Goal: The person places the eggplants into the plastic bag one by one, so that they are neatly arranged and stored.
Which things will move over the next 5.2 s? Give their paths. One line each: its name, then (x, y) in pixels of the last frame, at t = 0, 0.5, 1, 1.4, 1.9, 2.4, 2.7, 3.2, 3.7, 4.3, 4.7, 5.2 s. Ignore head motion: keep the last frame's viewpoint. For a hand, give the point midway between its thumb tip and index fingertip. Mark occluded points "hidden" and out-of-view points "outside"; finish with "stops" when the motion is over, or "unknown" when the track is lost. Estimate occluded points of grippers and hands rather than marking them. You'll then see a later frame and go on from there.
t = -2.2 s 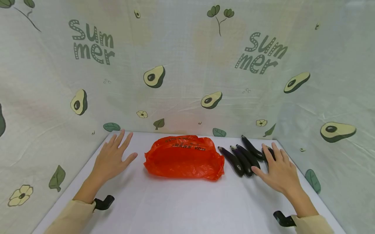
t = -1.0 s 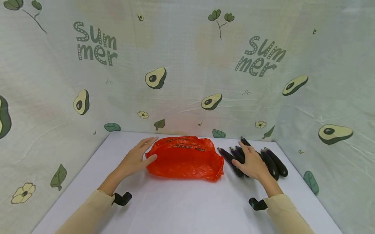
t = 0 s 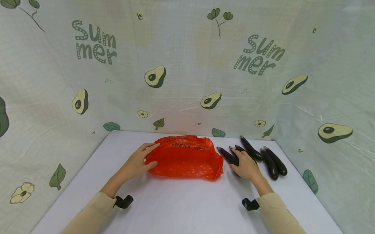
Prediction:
dark purple eggplant: (230, 159) (229, 159) (229, 159) (228, 159) (228, 159) (233, 155) (237, 156) (239, 163) (231, 166) (221, 161) (215, 158) (211, 156)
right hand: (234, 159) (232, 164) (232, 165) (231, 165) (232, 165) (240, 163) (245, 164) (246, 173) (238, 175) (228, 169) (220, 164) (216, 162)

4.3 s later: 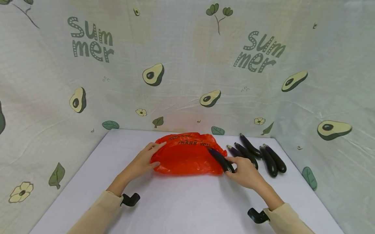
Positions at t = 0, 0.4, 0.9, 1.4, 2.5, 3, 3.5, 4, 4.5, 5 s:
dark purple eggplant: (221, 160) (215, 157) (211, 155) stops
right hand: (228, 168) (220, 163) (216, 161) (214, 157) (214, 161) (214, 159) (215, 158) (217, 159) (234, 153) (247, 159)

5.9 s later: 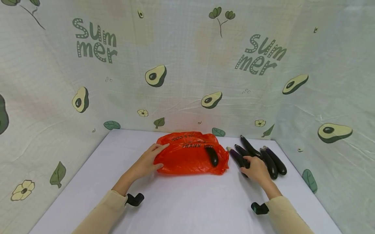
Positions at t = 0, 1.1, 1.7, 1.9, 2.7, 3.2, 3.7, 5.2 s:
dark purple eggplant: (240, 159) (239, 160) (241, 160) (242, 158) (240, 164) (229, 166) (216, 159) (207, 158)
right hand: (246, 166) (246, 166) (247, 167) (249, 165) (246, 173) (234, 174) (220, 165) (211, 164)

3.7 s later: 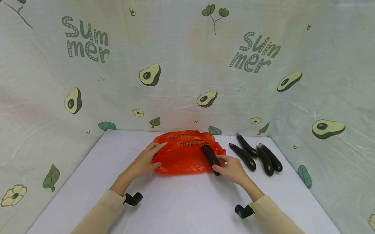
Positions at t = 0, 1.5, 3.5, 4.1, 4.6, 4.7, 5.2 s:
dark purple eggplant: (212, 158) (204, 157) (203, 152) stops
right hand: (217, 164) (207, 163) (207, 159) (230, 152) (251, 151) (252, 153) (252, 158)

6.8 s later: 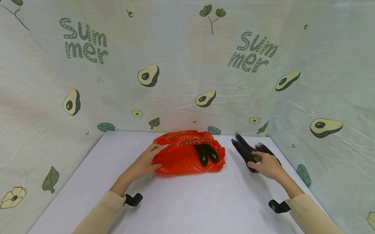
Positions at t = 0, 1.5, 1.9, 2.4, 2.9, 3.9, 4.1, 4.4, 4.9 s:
dark purple eggplant: (245, 154) (210, 160) (203, 156) (197, 155) stops
right hand: (253, 162) (216, 166) (206, 161) (201, 161) (200, 163) (200, 161) stops

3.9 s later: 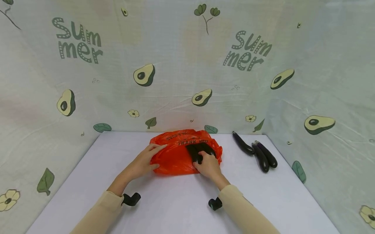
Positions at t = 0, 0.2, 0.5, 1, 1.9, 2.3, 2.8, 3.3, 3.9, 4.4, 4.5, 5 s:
dark purple eggplant: (242, 144) (242, 144) (242, 144) (242, 144) (242, 144) (242, 144) (242, 144) (240, 143) (237, 143) (236, 146) stops
right hand: (197, 160) (197, 159) (197, 158) (196, 157) (222, 150) (242, 141) (248, 144) (248, 148) (245, 151) (245, 154) stops

